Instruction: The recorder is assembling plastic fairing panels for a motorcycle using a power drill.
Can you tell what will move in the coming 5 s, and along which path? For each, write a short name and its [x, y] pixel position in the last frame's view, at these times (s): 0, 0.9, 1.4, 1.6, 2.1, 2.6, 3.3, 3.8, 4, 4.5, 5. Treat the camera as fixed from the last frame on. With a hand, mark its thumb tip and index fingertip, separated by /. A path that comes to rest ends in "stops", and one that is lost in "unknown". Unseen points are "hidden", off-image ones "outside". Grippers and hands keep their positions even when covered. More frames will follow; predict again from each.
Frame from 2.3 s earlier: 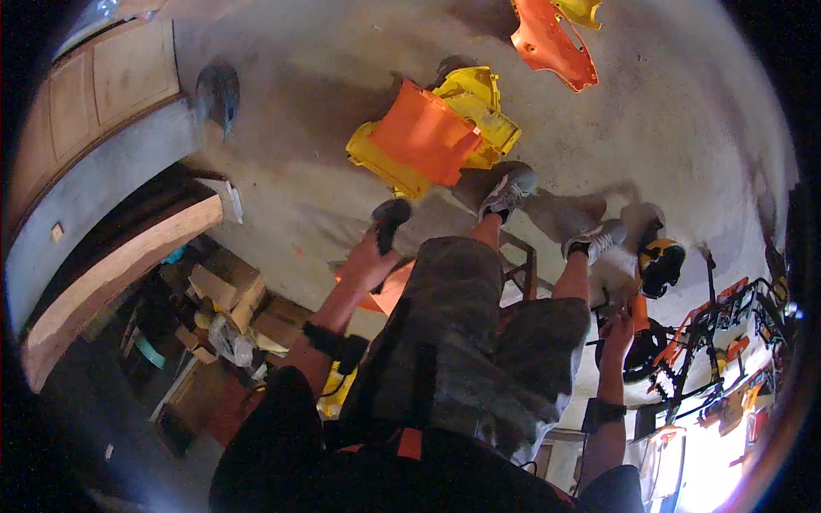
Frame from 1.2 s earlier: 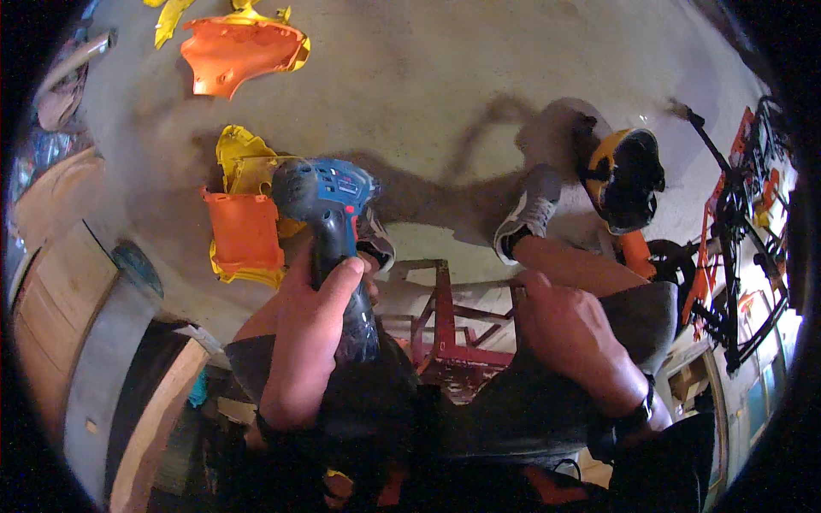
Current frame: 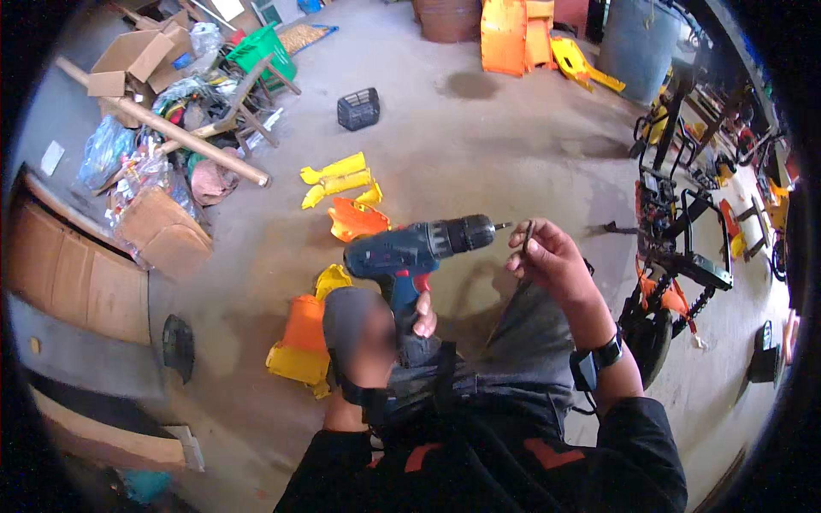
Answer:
blue cordless power drill: [404, 256] [485, 256] [470, 265] [474, 272] [425, 254] [394, 250] [436, 237] [447, 224] [452, 225] [444, 255] [450, 259]
short metal drill bit: [503, 227] [484, 183] [458, 208] [463, 212] [383, 213] [346, 222] [383, 228] [381, 218] hidden hidden hidden
left hand: [386, 317]/[422, 295] [478, 283]/[456, 237] [451, 230]/[449, 229] [458, 225]/[468, 234] [398, 215]/[418, 228] [358, 218]/[381, 228] [397, 217]/[421, 219] [388, 201]/[400, 206] [393, 202]/[401, 210] [396, 201]/[402, 216] [391, 201]/[391, 223]
right hand: [529, 240]/[519, 229] [478, 206]/[467, 207] [461, 227]/[455, 231] [470, 224]/[456, 230] [470, 266]/[471, 268] [469, 314]/[467, 307] [435, 261]/[430, 239] [445, 235]/[444, 231] [447, 245]/[446, 235] [447, 276]/[439, 230] [446, 287]/[438, 248]

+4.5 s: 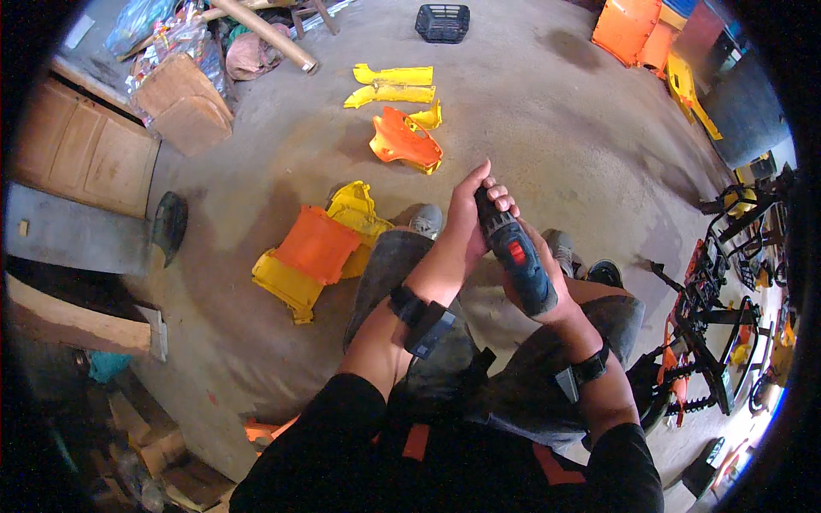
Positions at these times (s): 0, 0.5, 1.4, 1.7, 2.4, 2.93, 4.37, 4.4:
blue cordless power drill: [517, 256] [523, 267] [520, 252] [517, 259] [606, 237] [632, 248] [608, 266] [608, 267]
left hand: [484, 159]/[485, 182] [478, 158]/[468, 188] [478, 159]/[476, 176] [468, 154]/[485, 176] [511, 223]/[512, 234] [478, 348]/[478, 344] [503, 356]/[501, 353] [501, 355]/[500, 352]
right hand: [507, 282]/[523, 222] [501, 295]/[512, 243] [497, 281]/[496, 260] [503, 280]/[516, 225] [606, 225]/[596, 226] [633, 252]/[619, 255] [598, 267]/[589, 265] [596, 268]/[588, 266]

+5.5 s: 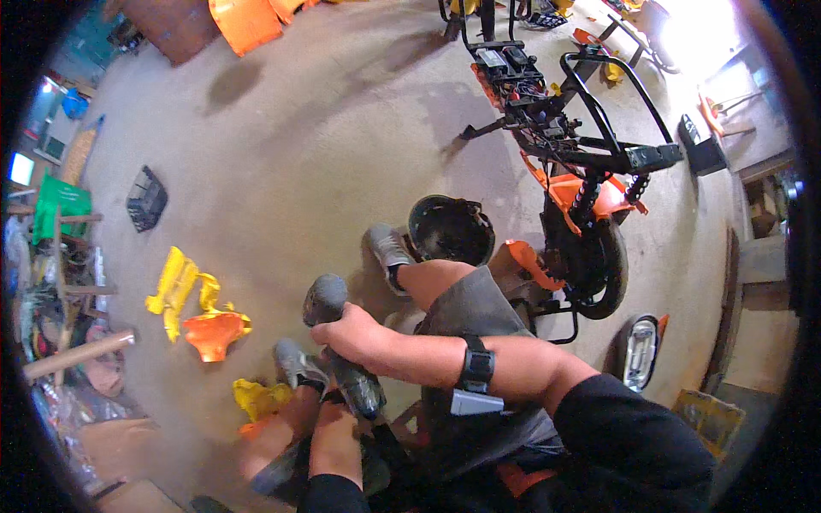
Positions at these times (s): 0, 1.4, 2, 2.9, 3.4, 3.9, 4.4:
blue cordless power drill: [330, 312] [260, 349] [262, 357] [267, 399] stops
left hand: [329, 350]/[333, 347] [186, 360]/[192, 339] [191, 357]/[197, 345] [190, 352]/[200, 368] [192, 352]/[201, 367] [191, 353]/[200, 368] [193, 367]/[203, 375]
right hand: [315, 334]/[321, 326] [270, 402]/[242, 379] [274, 404]/[249, 384] [294, 429]/[241, 374] [293, 427]/[245, 375] [296, 431]/[243, 373] [299, 435]/[259, 387]

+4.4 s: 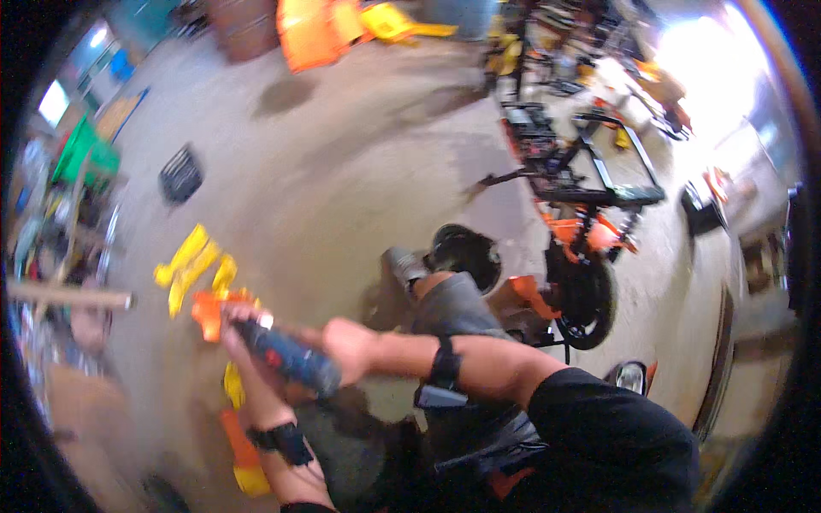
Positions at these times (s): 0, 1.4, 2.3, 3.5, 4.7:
blue cordless power drill: [289, 357] [355, 292] [346, 262] [487, 369] hidden
orange rectangular fairing panel: [239, 439] [246, 434] [94, 345] [259, 301] [282, 301]
left hand: [223, 309]/[231, 319] [291, 439]/[290, 441] [113, 404]/[116, 392] [227, 343]/[229, 342] [275, 312]/[286, 309]
right hand: [316, 392]/[289, 339] [356, 298]/[359, 302] [337, 277]/[321, 281] [490, 382]/[500, 353] [506, 306]/[510, 302]

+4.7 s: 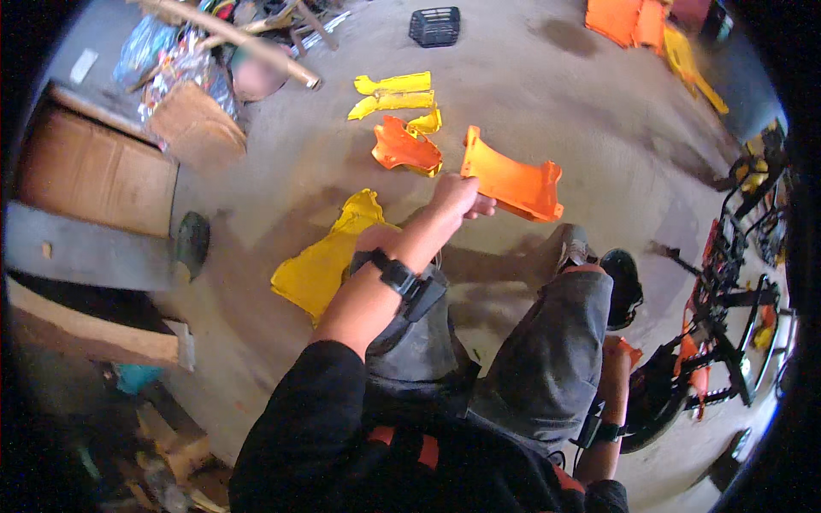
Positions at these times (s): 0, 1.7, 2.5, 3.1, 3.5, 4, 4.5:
orange rectangular fairing panel: [511, 180] [506, 237] [499, 217] [530, 202] [540, 218] [498, 285] [509, 280]
large yellow side fairing with logo: [323, 260] [336, 266] [295, 237] [395, 107] [464, 150] [480, 172] [466, 173]
left hand: [476, 183]/[486, 190] [326, 322]/[326, 319] [284, 274]/[278, 269] [338, 163]/[337, 153] [418, 182]/[418, 176] [437, 200]/[429, 185] [444, 208]/[446, 197]
right hand: [610, 352]/[614, 351] [536, 260]/[539, 252] [537, 230]/[539, 226] [561, 213]/[566, 212] [569, 222]/[571, 221] [527, 276]/[528, 274] [533, 276]/[532, 272]

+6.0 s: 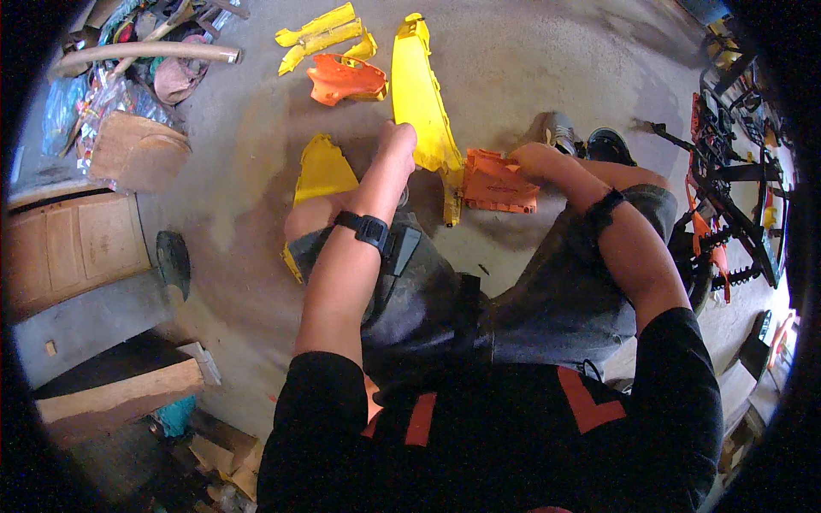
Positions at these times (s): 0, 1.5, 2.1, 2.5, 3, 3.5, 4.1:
orange rectangular fairing panel: [499, 181] [503, 182] [506, 79] [597, 38] [609, 35] [596, 32] [612, 35]
large yellow side fairing with logo: [423, 109] [288, 31] outside [517, 46] [522, 46] [525, 61] [535, 55]
left hand: [413, 125]/[415, 118] [302, 91]/[299, 83] [361, 95]/[356, 58] [426, 101]/[452, 75] [466, 106]/[439, 43] [456, 122]/[419, 60] [448, 112]/[456, 62]
right hand: [525, 171]/[506, 164] [526, 172]/[515, 165] [561, 73]/[555, 84] [605, 95]/[592, 99] [617, 108]/[603, 110] [618, 108]/[604, 109] [620, 99]/[607, 99]

